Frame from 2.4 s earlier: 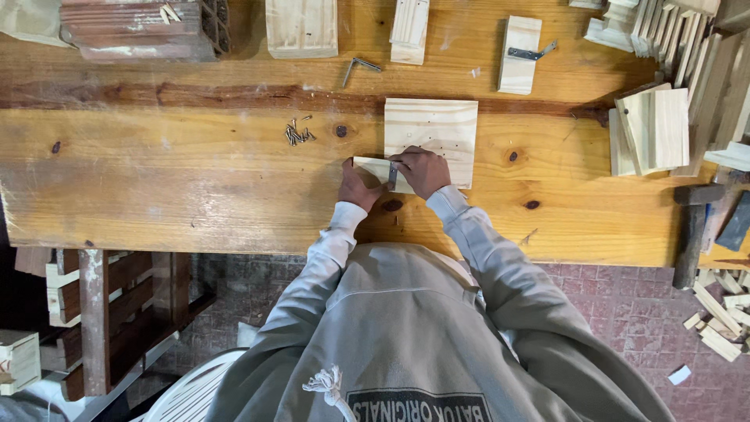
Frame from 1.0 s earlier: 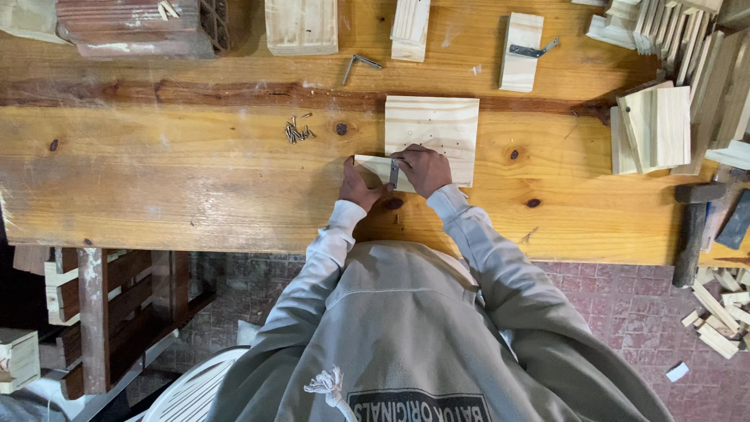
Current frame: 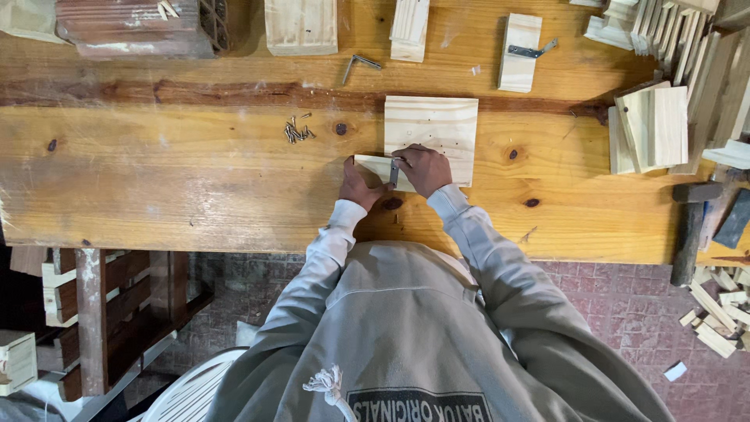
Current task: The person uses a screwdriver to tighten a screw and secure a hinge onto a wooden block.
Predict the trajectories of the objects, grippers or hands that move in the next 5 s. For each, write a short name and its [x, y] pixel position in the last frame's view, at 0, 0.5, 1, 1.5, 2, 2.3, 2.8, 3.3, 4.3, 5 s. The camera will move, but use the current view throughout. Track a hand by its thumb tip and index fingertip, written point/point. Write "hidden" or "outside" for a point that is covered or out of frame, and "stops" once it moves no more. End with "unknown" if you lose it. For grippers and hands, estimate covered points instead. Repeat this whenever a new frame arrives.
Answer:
small metal screw: hidden [395, 217] [395, 206] [396, 193] [396, 180] [392, 183] [391, 183] [392, 183] hidden hidden
left hand: [393, 184]/[352, 158] [390, 185]/[352, 155] [390, 184]/[351, 156] [391, 183]/[352, 155] [392, 183]/[353, 155] [389, 182]/[353, 155] [385, 184]/[352, 155] [380, 184]/[353, 152] [384, 183]/[352, 152] [389, 191]/[387, 146]
right hand: [399, 162]/[395, 156] [505, 138]/[509, 131] [451, 182]/[453, 173] [397, 221]/[393, 211] [400, 179]/[398, 174] [398, 180]/[394, 177] [392, 184]/[394, 180] stops

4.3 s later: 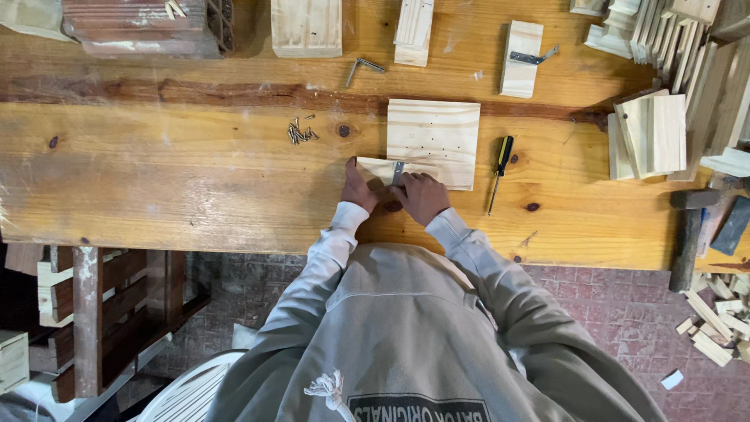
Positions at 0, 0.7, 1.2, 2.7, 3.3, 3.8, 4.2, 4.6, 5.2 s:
black and yellow screwdriver: [500, 171] [500, 171] [500, 171] [499, 171] [530, 144] [461, 157] [444, 165] [434, 166] [432, 167]
small metal screw: hidden hidden hidden [394, 187] [400, 181] [405, 175] [408, 175] hidden hidden
left hand: [386, 186]/[354, 155] [391, 194]/[389, 148] [393, 194]/[395, 161] [395, 193]/[396, 160] [395, 191]/[394, 155] [402, 186]/[390, 158] [410, 180]/[408, 171] stops
right hand: [394, 188]/[404, 188] [395, 190]/[401, 186] [395, 189]/[400, 186] [498, 144]/[527, 144] [529, 140]/[542, 141] [473, 155]/[475, 148] [454, 162]/[457, 156] [441, 163]/[444, 158] [440, 163]/[441, 159]

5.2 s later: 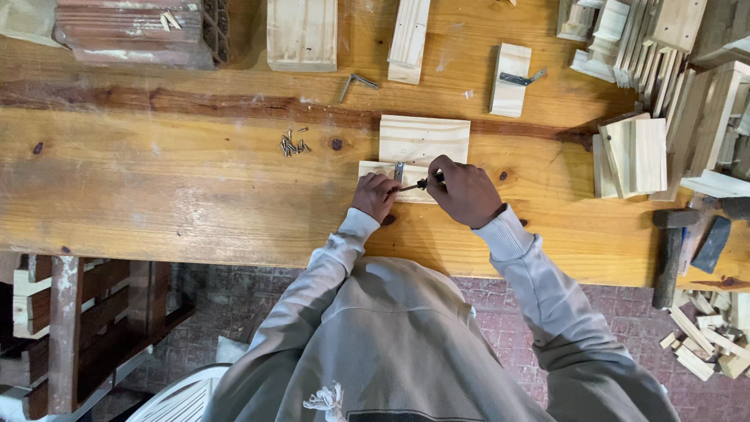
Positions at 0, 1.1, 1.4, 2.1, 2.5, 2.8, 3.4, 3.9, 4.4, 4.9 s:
black and yellow screwdriver: [424, 183] [420, 186] [410, 188] [412, 188] [413, 191] [416, 189] stops
left hand: [398, 191]/[399, 187] [398, 191]/[398, 187] [399, 193]/[398, 187] [398, 194]/[401, 164] [399, 195]/[400, 164] [400, 195]/[399, 164] [402, 194]/[400, 163] [402, 195]/[393, 161] [402, 193]/[401, 187] [402, 191]/[401, 187]
right hand: [432, 179]/[433, 175] [429, 192]/[429, 181] [437, 195]/[421, 188] [419, 191]/[415, 180] [422, 195]/[426, 186] [433, 197]/[421, 187] [423, 195]/[418, 185] [425, 189]/[423, 187] [425, 188]/[422, 184] [426, 183]/[435, 175]

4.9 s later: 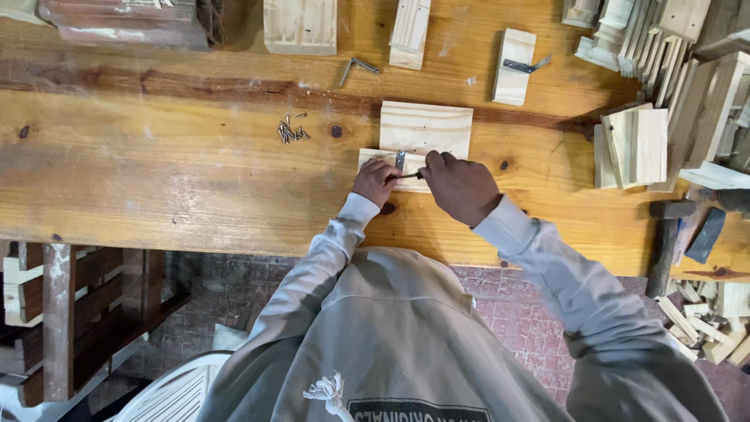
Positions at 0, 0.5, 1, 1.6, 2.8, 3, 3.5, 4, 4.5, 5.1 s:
left hand: [401, 178]/[400, 174] [402, 180]/[400, 173] [404, 180]/[401, 174] [404, 180]/[400, 174] [405, 180]/[401, 173] [404, 179]/[402, 173] [404, 179]/[401, 174] [405, 179]/[401, 173] [405, 179]/[402, 173] [401, 178]/[393, 155]
right hand: [427, 169]/[436, 161] [438, 183]/[429, 176] [413, 173]/[416, 162] [435, 182]/[427, 172] [424, 169]/[422, 162] [432, 171]/[435, 158] [448, 175]/[441, 164] [431, 170]/[429, 155] [433, 174]/[445, 167] [443, 172]/[442, 164]

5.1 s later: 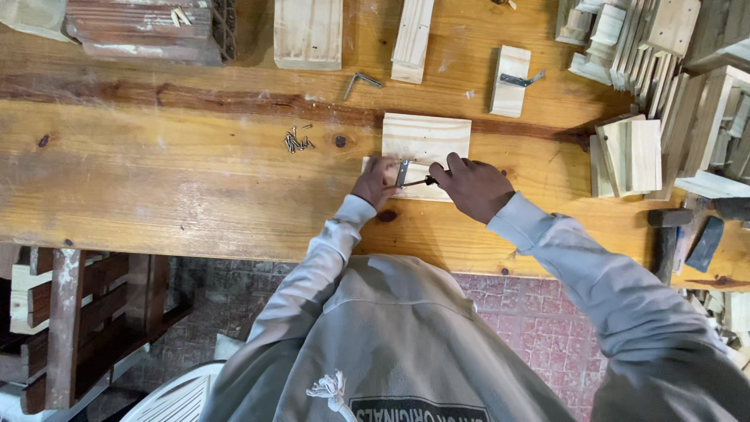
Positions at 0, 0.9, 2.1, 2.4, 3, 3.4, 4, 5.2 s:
black and yellow screwdriver: [429, 181] [419, 186] [404, 186] [405, 188] [423, 193] [420, 193] [415, 188] [393, 186]
left hand: [403, 188]/[395, 166] [403, 196]/[407, 161] [401, 194]/[406, 160] [400, 193]/[408, 161] [399, 195]/[399, 163] [399, 192]/[402, 187] stops
right hand: [443, 180]/[442, 172] [424, 189]/[427, 173] [406, 184]/[404, 173] [406, 193]/[406, 173] [426, 198]/[449, 202] [423, 195]/[445, 201] [419, 189]/[439, 193] [407, 199]/[400, 189]

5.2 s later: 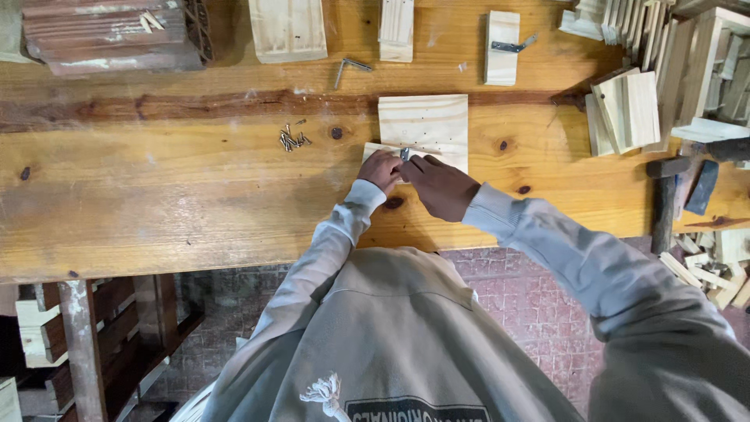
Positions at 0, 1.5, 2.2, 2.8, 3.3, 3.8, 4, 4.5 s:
small wooden block with metal hinge bracket: [402, 159] [405, 162] [408, 163] [350, 199] [337, 182] stops
black and yellow screwdriver: [402, 175] [410, 175] [417, 174] [352, 213] [336, 195] stops
left hand: [405, 177]/[400, 173] [406, 178]/[403, 172] [399, 184]/[400, 142] [344, 219]/[335, 187] [343, 206]/[329, 163] [340, 198]/[335, 166] stops
right hand: [418, 186]/[409, 177] [428, 177]/[433, 174] [436, 180]/[428, 171] [368, 215]/[368, 211] [349, 196]/[355, 199] [347, 195]/[353, 200] [347, 200]/[350, 205] [351, 202]/[351, 204]

